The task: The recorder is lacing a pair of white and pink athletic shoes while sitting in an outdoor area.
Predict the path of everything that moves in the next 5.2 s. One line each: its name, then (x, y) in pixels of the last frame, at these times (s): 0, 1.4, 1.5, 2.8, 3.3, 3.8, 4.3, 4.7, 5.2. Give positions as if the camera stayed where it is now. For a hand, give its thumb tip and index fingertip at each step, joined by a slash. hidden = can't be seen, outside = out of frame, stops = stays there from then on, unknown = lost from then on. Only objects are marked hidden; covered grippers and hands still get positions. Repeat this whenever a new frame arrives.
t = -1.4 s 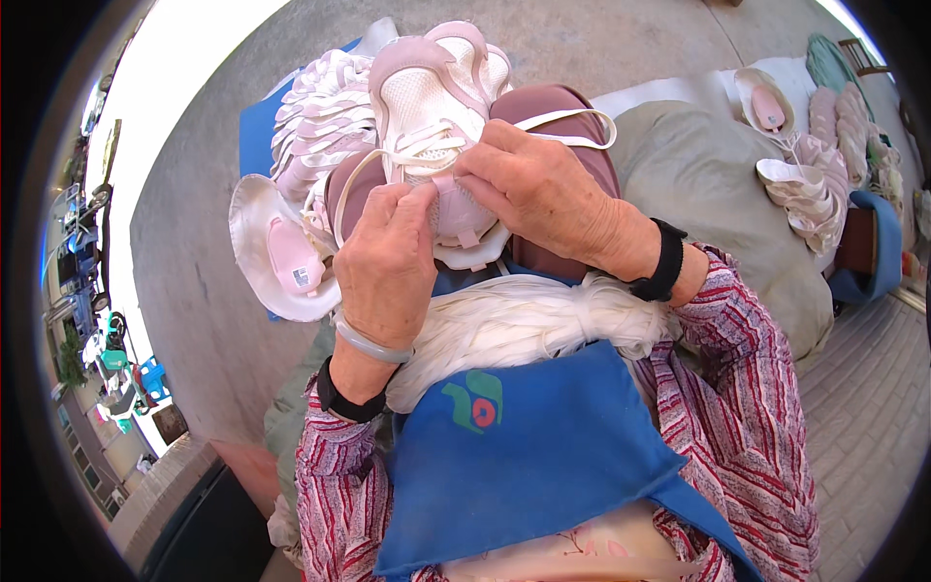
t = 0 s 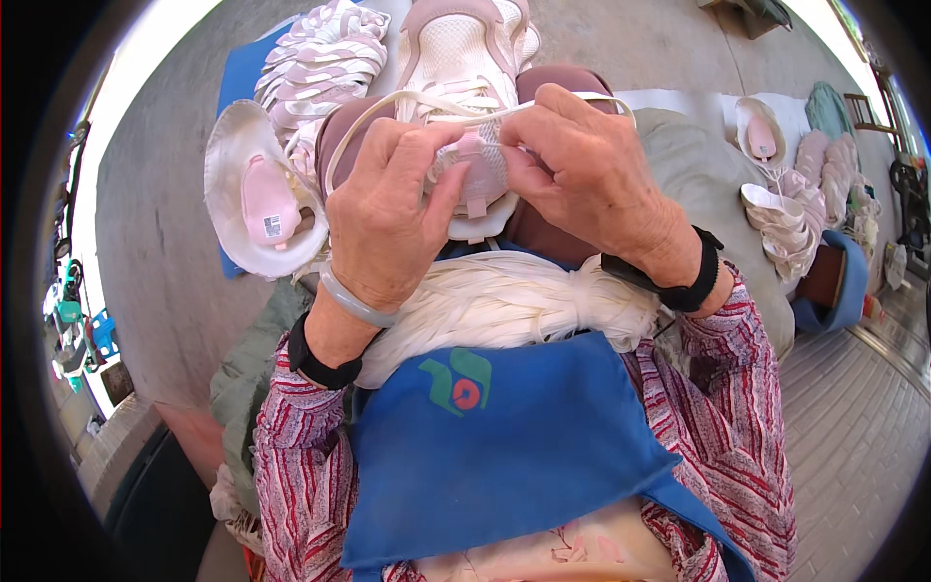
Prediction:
white and pink shoe upper: (457, 105) (463, 95) (464, 93) (458, 99) (458, 95) (458, 96) (455, 103) (466, 89) (463, 83)
left hand: (454, 156)/(458, 140) (430, 184)/(438, 163) (430, 184)/(437, 161) (436, 151)/(432, 141) (445, 152)/(443, 141) (446, 149)/(445, 132) (444, 156)/(439, 146) (439, 149)/(433, 141) (432, 168)/(415, 160)
right hand: (522, 144)/(520, 137) (490, 188)/(473, 166) (489, 189)/(476, 171) (524, 144)/(512, 133) (498, 148)/(498, 140) (491, 138)/(478, 128) (491, 156)/(481, 137) (485, 143)/(480, 131) (472, 161)/(471, 141)

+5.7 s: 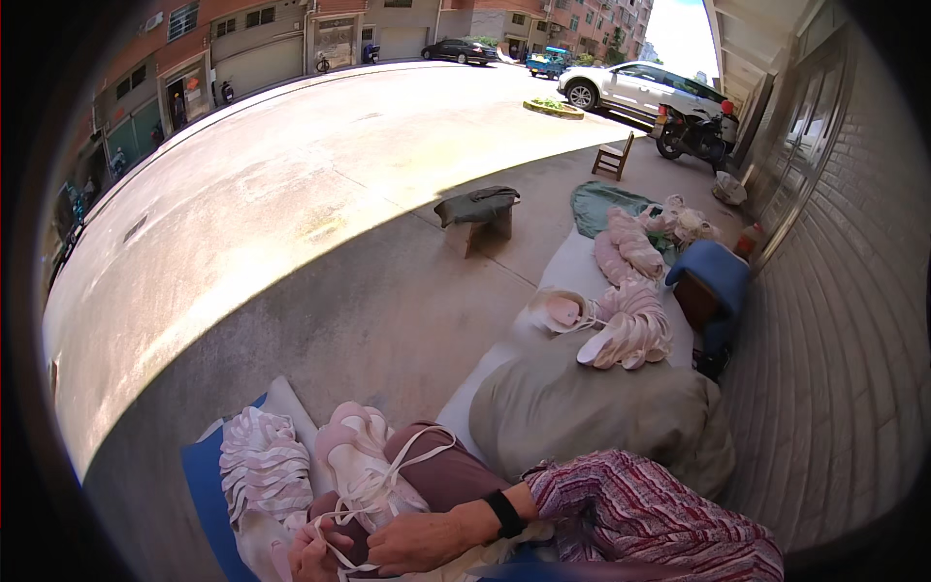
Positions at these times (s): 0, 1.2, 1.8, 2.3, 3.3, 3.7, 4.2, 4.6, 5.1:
left hand: (314, 535)/(324, 534) outside (363, 507)/(356, 504) (368, 502)/(359, 491) (364, 511)/(359, 518) (352, 513)/(345, 522) (379, 522)/(368, 511) (373, 511)/(368, 500) (366, 523)/(362, 520)
right hand: (392, 572)/(390, 559) (458, 394)/(464, 388) (391, 483)/(392, 477) (390, 476)/(395, 474) (399, 472)/(406, 469) (427, 500)/(433, 493) (403, 490)/(400, 474) stops

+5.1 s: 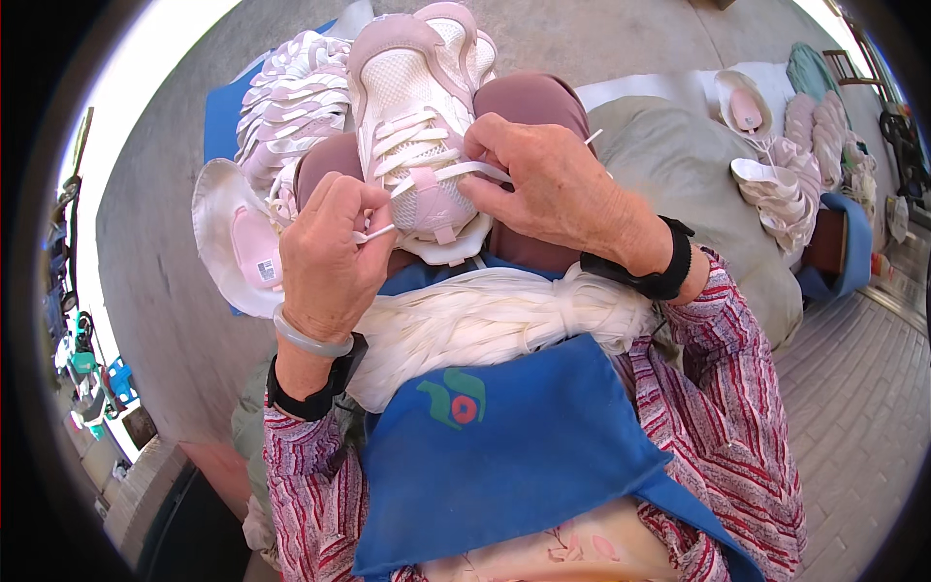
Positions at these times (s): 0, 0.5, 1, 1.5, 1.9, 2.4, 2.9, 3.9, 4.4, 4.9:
left hand: (377, 210)/(373, 205) (384, 210)/(371, 191) (385, 199)/(367, 195) (309, 199)/(310, 208) (354, 229)/(368, 232) (355, 219)/(355, 210) (358, 206)/(367, 201) (363, 192)/(360, 190) (368, 206)/(354, 194) (380, 213)/(367, 191)
right hand: (478, 177)/(486, 151) (493, 173)/(489, 156) (465, 167)/(462, 150) (492, 174)/(496, 159) (519, 168)/(523, 158) (529, 186)/(518, 158) (538, 192)/(532, 173) (507, 170)/(496, 160) (494, 171)/(492, 162) (494, 161)/(500, 155)

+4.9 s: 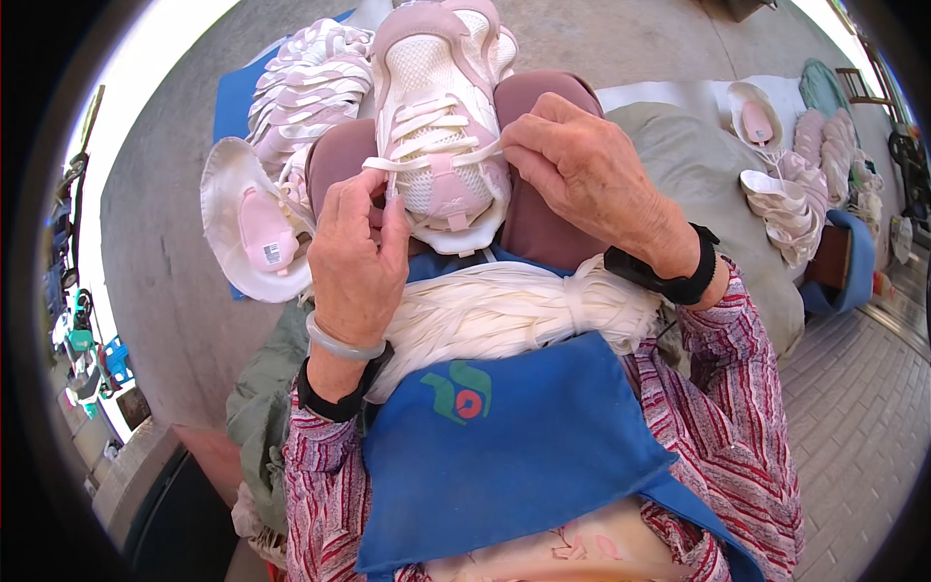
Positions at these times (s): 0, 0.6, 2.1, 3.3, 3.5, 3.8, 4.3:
left hand: (396, 202)/(384, 179) (396, 196)/(408, 173) (470, 184)/(456, 174) (477, 180)/(464, 166) (474, 195)/(459, 175) (419, 208)/(410, 200) (570, 411)/(563, 396)
right hand: (514, 157)/(521, 151) (510, 150)/(520, 152) (503, 175)/(504, 166) (494, 168)/(503, 166) (503, 170)/(506, 164) (504, 165)/(500, 152) (502, 159)/(482, 124)

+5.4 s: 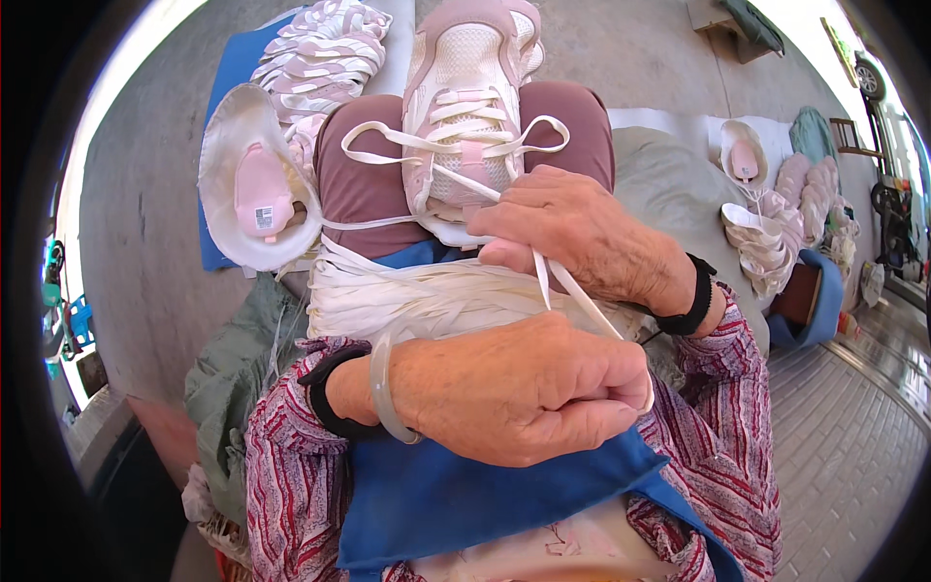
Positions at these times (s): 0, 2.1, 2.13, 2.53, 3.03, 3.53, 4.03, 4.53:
left hand: (616, 420)/(610, 415) (459, 219)/(482, 243) (452, 216)/(475, 241) (517, 305)/(515, 321) (301, 214)/(323, 248) (296, 236)/(311, 244) (315, 216)/(318, 187) (353, 220)/(346, 198)
right hand: (499, 260)/(480, 235) (431, 431)/(407, 407) (442, 439)/(405, 414) (474, 198)/(471, 236) (554, 177)/(537, 203) (604, 203)/(596, 215) (619, 214)/(606, 195) (604, 246)/(596, 234)

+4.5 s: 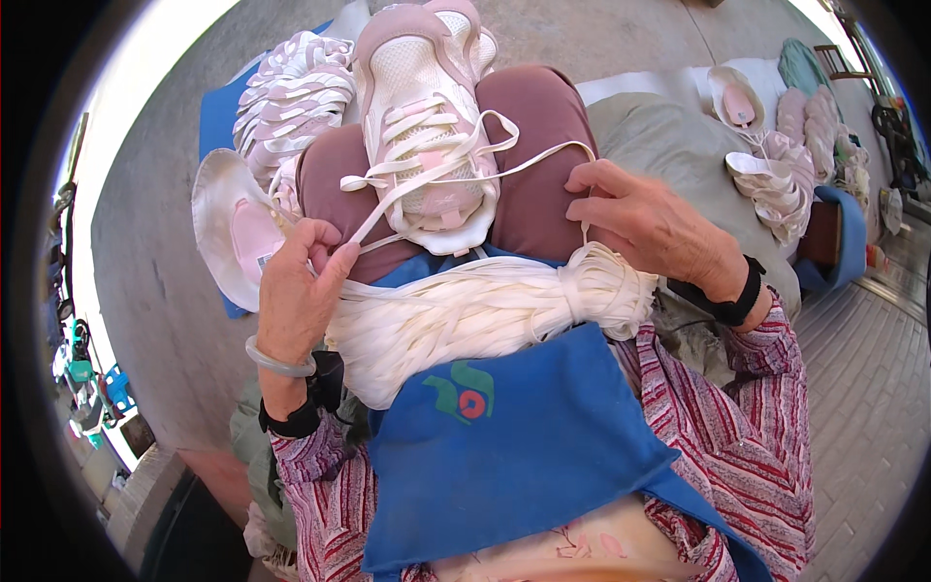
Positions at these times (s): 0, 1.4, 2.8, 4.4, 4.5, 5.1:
white and pink shoe upper: (423, 125) (413, 131) (426, 129) (401, 128) (410, 117) (421, 121)
white flat shoelace: (431, 164) (421, 164) (429, 161) (392, 156) (410, 141) (422, 144)
left hand: (346, 251)/(336, 232) (467, 199)/(468, 192) (406, 202)/(406, 205) (356, 231)/(356, 219) (357, 213)/(353, 202) (383, 199)/(366, 190)
right hand: (598, 226)/(587, 215) (514, 183)/(511, 176) (491, 217)/(490, 203) (449, 181)/(439, 172) (440, 197)/(441, 194) (424, 204)/(431, 202)

